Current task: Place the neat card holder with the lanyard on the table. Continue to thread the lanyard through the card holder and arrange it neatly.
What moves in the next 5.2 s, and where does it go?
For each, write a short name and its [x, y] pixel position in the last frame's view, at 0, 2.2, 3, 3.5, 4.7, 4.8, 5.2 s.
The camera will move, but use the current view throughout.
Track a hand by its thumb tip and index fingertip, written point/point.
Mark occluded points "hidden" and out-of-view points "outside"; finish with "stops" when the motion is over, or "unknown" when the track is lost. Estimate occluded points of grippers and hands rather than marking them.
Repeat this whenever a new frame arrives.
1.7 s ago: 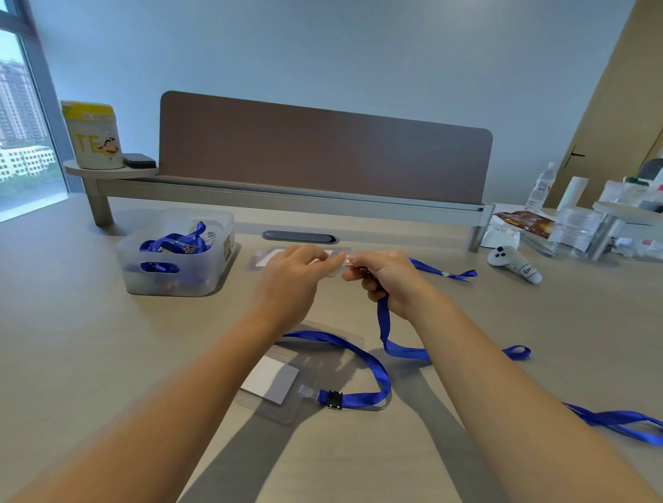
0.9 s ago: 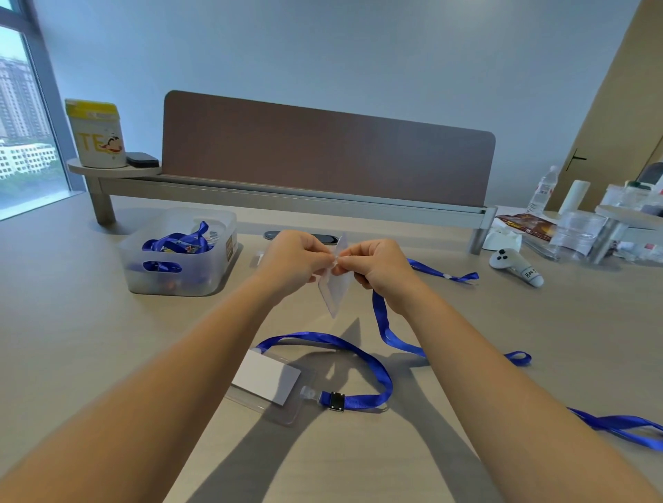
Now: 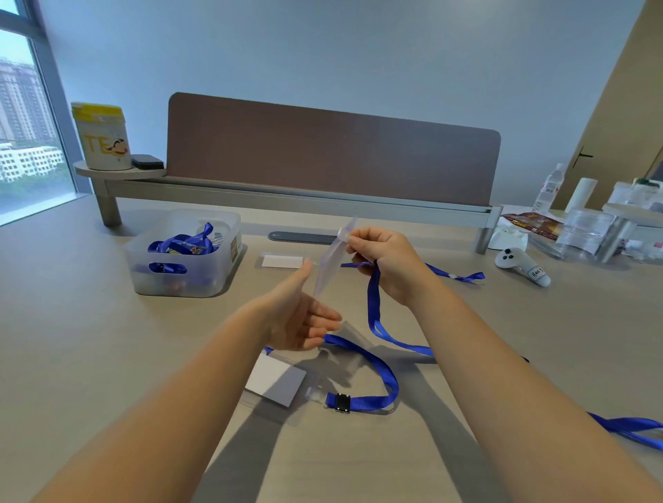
clear card holder with white card: [333, 259] [280, 281] [274, 286] stops
blue lanyard: [385, 335] [409, 288] [419, 288] stops
clear card holder with white card: [277, 382] [277, 382] [280, 382] [261, 321] [257, 305] [259, 313] [271, 285]
blue lanyard with black buckle: [377, 363] [377, 363] [377, 363] [310, 341] [294, 342] [293, 342] [298, 347]
left hand: [314, 260]/[344, 321] [283, 278]/[275, 281] [270, 389]/[258, 338] [254, 293]/[253, 256] [250, 296]/[209, 248] [268, 298]/[247, 236] [267, 278]/[277, 261]
right hand: [347, 238]/[341, 243] [446, 280]/[445, 283] [353, 327]/[351, 324] [318, 357]/[314, 342] [300, 295]/[293, 293] [301, 289]/[295, 288] [286, 288]/[289, 289]

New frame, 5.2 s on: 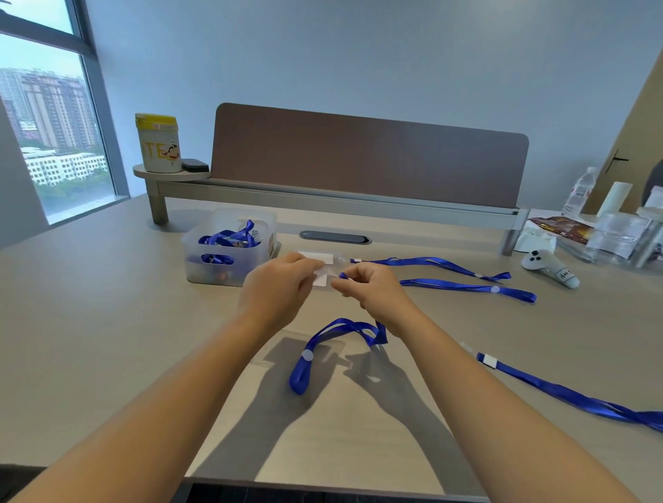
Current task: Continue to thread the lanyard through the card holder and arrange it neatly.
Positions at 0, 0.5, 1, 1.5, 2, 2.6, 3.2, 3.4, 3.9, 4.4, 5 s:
clear card holder with white card: [319, 270] [320, 273] [308, 316] [315, 294] [313, 267] [297, 269] [253, 261] [246, 275] [239, 275] [195, 267] [178, 250]
blue lanyard with black buckle: [340, 327] [335, 321] [337, 326] [336, 324] [335, 326] [325, 321] [308, 309] [299, 319] [357, 301] [271, 252] [232, 239]
left hand: [313, 265]/[321, 251] [313, 284]/[314, 274] [313, 289]/[306, 283] [314, 246]/[316, 240] [298, 254]/[300, 243] [288, 258]/[287, 255] [238, 245]/[243, 234] [231, 256]/[235, 245] [226, 258]/[229, 248] [180, 228]/[186, 222] [160, 212]/[165, 207]
right hand: [330, 274]/[330, 277] [327, 274]/[319, 276] [321, 268]/[316, 279] [325, 255]/[320, 265] [332, 252]/[325, 265] [306, 258]/[306, 270] [316, 278]/[307, 274] [306, 315]/[294, 306] [309, 306]/[310, 306] [280, 211]/[280, 217] [248, 219]/[246, 218]

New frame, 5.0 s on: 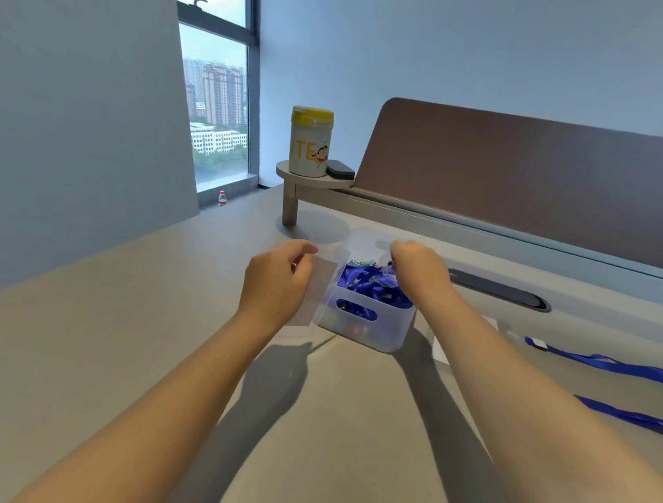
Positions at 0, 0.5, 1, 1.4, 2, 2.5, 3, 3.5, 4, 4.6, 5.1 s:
clear card holder with white card: [313, 290] [373, 314] outside outside outside outside outside outside outside outside outside
left hand: [306, 245]/[311, 237] [370, 265]/[371, 249] outside outside outside outside outside outside outside outside outside
right hand: [403, 261]/[397, 256] [477, 306]/[460, 290] outside outside outside outside outside outside outside outside outside

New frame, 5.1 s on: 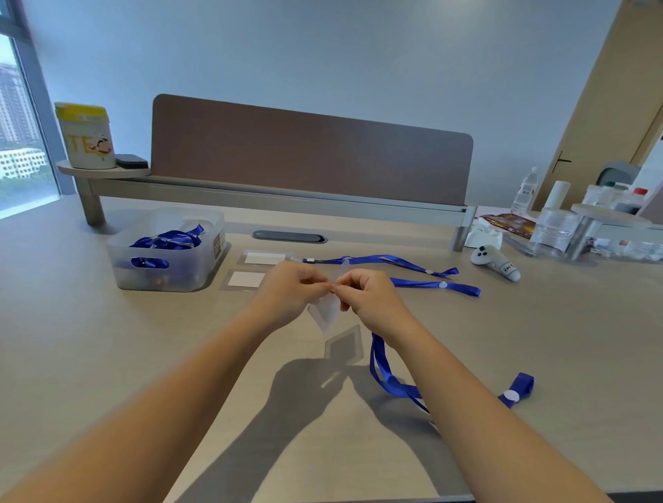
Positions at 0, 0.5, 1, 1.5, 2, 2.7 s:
clear card holder with white card: [326, 306] [329, 319] [343, 309] [310, 275] [299, 241] [235, 300]
blue lanyard with white clasp: [394, 386] [391, 381] [394, 371] [388, 382] [462, 388] [380, 311]
left hand: [332, 276]/[334, 274] [329, 282]/[332, 288] [331, 276]/[324, 294] [303, 284]/[306, 292] [307, 249]/[305, 248] [240, 306]/[235, 308]
right hand: [331, 280]/[324, 289] [327, 285]/[321, 294] [331, 277]/[331, 291] [335, 284]/[333, 293] [345, 274]/[302, 303] [435, 303]/[431, 303]

